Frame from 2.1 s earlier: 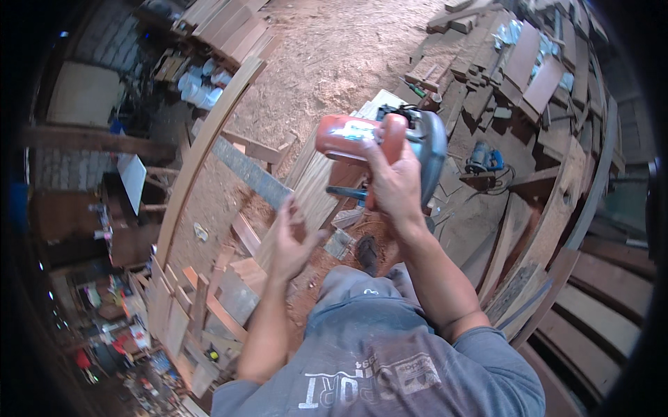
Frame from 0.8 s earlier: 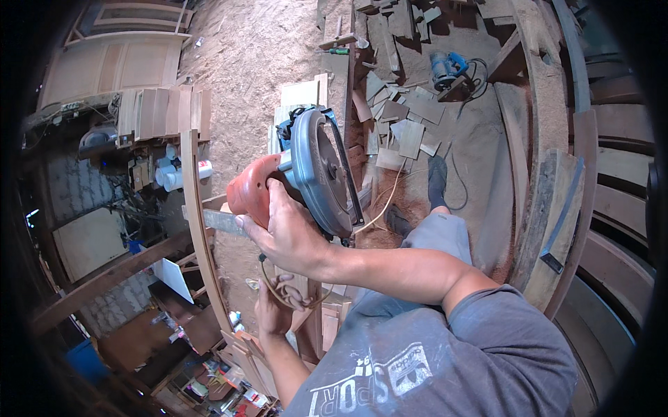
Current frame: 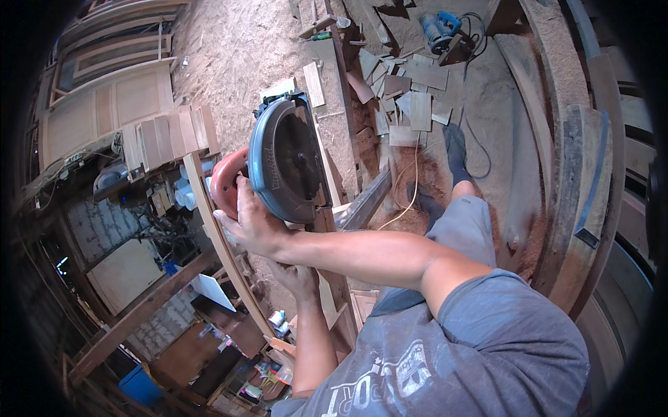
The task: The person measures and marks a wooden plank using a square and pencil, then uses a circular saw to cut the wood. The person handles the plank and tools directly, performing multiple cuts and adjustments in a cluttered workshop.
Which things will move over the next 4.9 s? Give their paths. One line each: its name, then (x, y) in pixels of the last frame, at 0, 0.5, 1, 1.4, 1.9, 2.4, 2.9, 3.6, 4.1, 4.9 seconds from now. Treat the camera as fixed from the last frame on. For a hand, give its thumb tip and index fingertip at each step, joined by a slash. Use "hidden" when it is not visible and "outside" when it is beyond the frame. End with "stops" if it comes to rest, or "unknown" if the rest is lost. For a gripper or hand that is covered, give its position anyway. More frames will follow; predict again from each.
circular saw with orange handle: (273, 162) (267, 168) (259, 171) (260, 170) (259, 170) (260, 170) (256, 175) (257, 172) (259, 171) (265, 166)
left hand: (295, 248)/(279, 239) (281, 230)/(273, 219) (275, 233)/(268, 222) (273, 234)/(267, 223) (272, 233)/(266, 223) (272, 231)/(268, 220) (279, 230)/(278, 218) (277, 225)/(278, 215) (205, 221)/(189, 222) (252, 178)/(223, 164)
right hand: (219, 213)/(234, 177) (209, 214)/(219, 186) (208, 219)/(216, 191) (213, 219)/(222, 187) (215, 218)/(225, 183) (218, 225)/(226, 186) (276, 286)/(265, 260) (283, 234)/(288, 244) (286, 236)/(287, 238) (280, 238)/(286, 250)

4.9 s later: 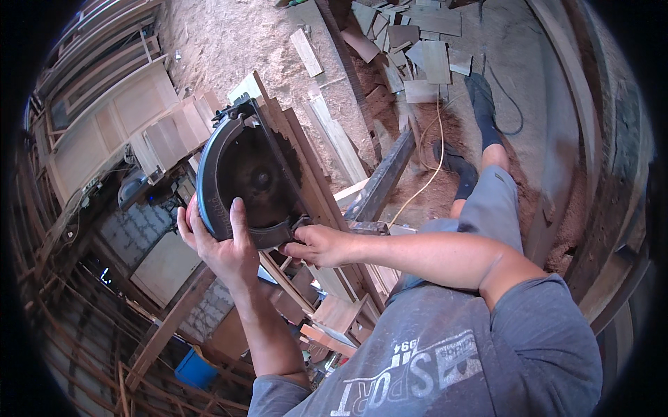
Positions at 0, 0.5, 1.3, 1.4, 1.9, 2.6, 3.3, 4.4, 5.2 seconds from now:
left hand: (232, 204)/(200, 196) (232, 200)/(201, 194) (231, 200)/(200, 193) (232, 199)/(201, 193) (233, 198)/(201, 192) (237, 195)/(202, 188) (236, 198)/(206, 187) (232, 200)/(198, 191) (214, 213)/(196, 200)
right hand: (282, 249)/(293, 256) (284, 249)/(295, 246) (297, 236)/(273, 246) (296, 235)/(273, 245) (291, 238)/(281, 242) (300, 229)/(281, 241) (291, 243)/(297, 238) (295, 232)/(279, 243) (306, 217)/(309, 180)

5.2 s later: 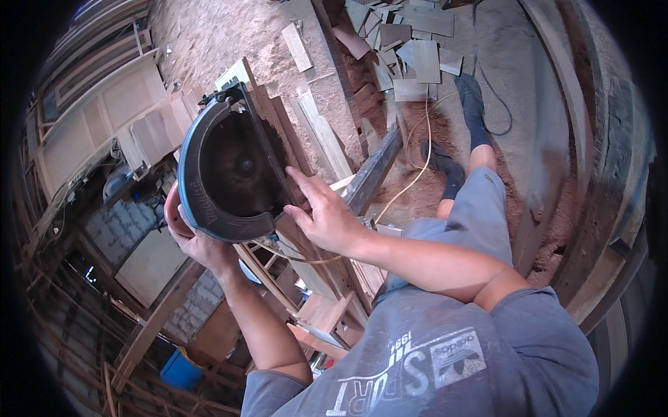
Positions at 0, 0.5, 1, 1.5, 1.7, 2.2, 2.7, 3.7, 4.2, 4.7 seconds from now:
circular saw with orange handle: (232, 169) (230, 169) (228, 169) (227, 168) (227, 169) (227, 166) (225, 173) (225, 179) (231, 173) (208, 182)
left hand: (194, 202)/(177, 188) (203, 197)/(176, 186) (199, 198)/(176, 187) (195, 198)/(174, 186) (196, 198)/(174, 186) (195, 198)/(176, 187) (197, 207)/(169, 199) (182, 219)/(166, 207) (208, 192)/(179, 183) (190, 228)/(195, 210)
right hand: (290, 209)/(294, 171) (290, 208)/(293, 178) (289, 209)/(293, 180) (289, 209)/(294, 178) (290, 210)/(294, 179) (289, 209)/(293, 176) (288, 216)/(290, 181) (287, 220)/(292, 182) (291, 215)/(295, 175) (400, 219)/(392, 198)

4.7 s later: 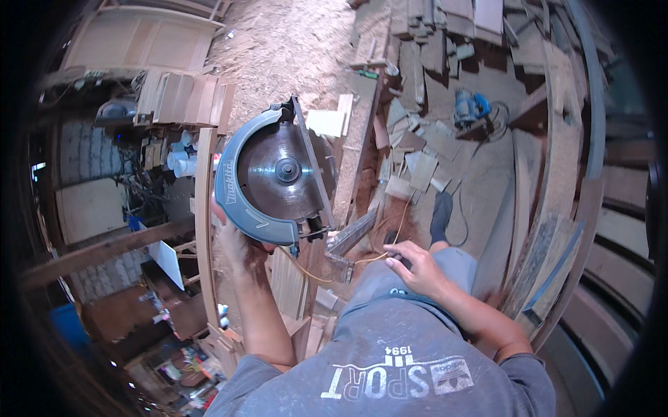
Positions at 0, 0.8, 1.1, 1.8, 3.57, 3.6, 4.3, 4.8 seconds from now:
circular saw with orange handle: (273, 175) (280, 184) (280, 178) (279, 176) (288, 164) (288, 165) (461, 175) (490, 198)
triangular wooden square guide: (250, 354) (250, 354) (250, 354) (250, 354) (255, 353) (255, 353) (287, 206) (300, 217)
left hand: (238, 198)/(243, 188) (279, 224)/(294, 200) (282, 218)/(292, 199) (285, 217)/(280, 202) (278, 353)/(272, 357) (277, 353)/(272, 357) (320, 242)/(308, 232) (339, 252)/(328, 243)
right hand: (388, 262)/(387, 248) (322, 237)/(336, 232) (338, 211)/(339, 232) (342, 197)/(340, 233) (310, 209)/(285, 197) (307, 212)/(284, 194) (455, 186)/(444, 163) (480, 192)/(479, 190)

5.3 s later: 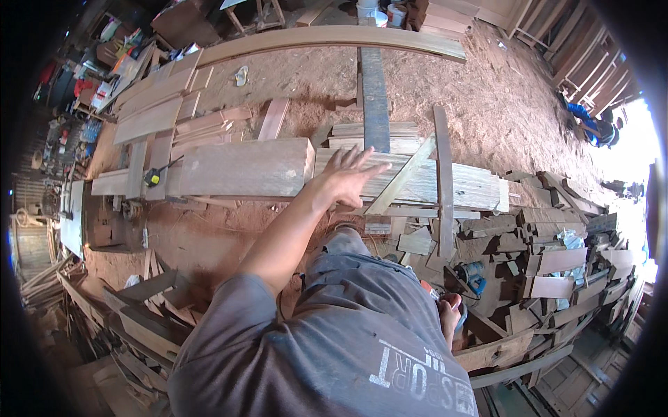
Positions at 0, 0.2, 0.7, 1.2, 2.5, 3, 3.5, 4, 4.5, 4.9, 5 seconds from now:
circular saw with orange handle: (443, 305) (441, 303) (426, 310) (426, 310) (435, 300) (437, 291) (427, 305) (430, 309) (434, 310) stops
left hand: (350, 205)/(385, 165) (352, 204)/(381, 161) (347, 202)/(379, 163) (348, 201)/(379, 164) (365, 207)/(383, 162) (372, 211)/(393, 163) (349, 203)/(385, 157) (449, 180)/(454, 168) (486, 194)/(485, 190) (501, 200)/(503, 192) (502, 202)/(504, 193)
right hand: (443, 303)/(445, 299) (441, 301)/(444, 298) (431, 303)/(429, 306) (429, 301)/(429, 303) (436, 293)/(437, 295) (434, 290)/(436, 287) (425, 294)/(429, 295) (417, 301)/(423, 298) (416, 304)/(425, 299) stops

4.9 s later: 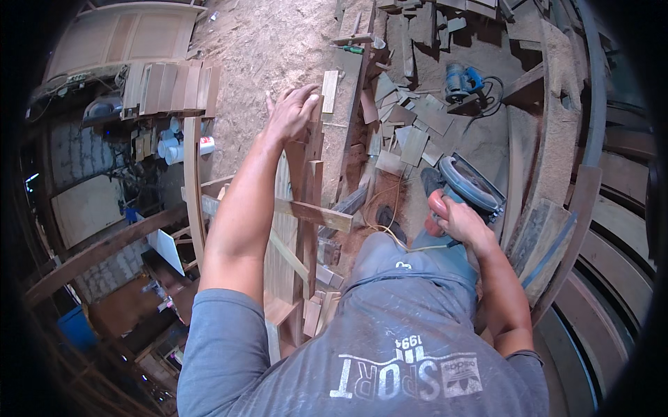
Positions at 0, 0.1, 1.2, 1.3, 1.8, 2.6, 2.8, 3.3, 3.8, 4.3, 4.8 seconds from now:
circular saw with orange handle: (463, 194) (464, 194) (461, 198) (461, 200) (461, 206) (467, 211) stops
triangular wooden square guide: (295, 221) (295, 221) (293, 217) (292, 215) (294, 218) (294, 215) (294, 214) (295, 217) (292, 211) (288, 207) (287, 198)
left hand: (316, 98)/(313, 87) (318, 96)/(315, 84) (292, 208)/(264, 184) (297, 227)/(257, 201) (303, 227)/(264, 194) (300, 228)/(266, 196) (300, 227)/(266, 195) (297, 225)/(259, 199) (267, 230)/(268, 230) (276, 223)/(264, 221) (273, 208)/(263, 208)
right hand: (443, 224)/(445, 203) (443, 223)/(445, 201) (442, 218)/(445, 197) (441, 219)/(444, 200) (440, 220)/(446, 206) (446, 222)/(453, 206) (447, 221)/(453, 206) (448, 219)/(454, 203) (447, 215)/(454, 201) stops

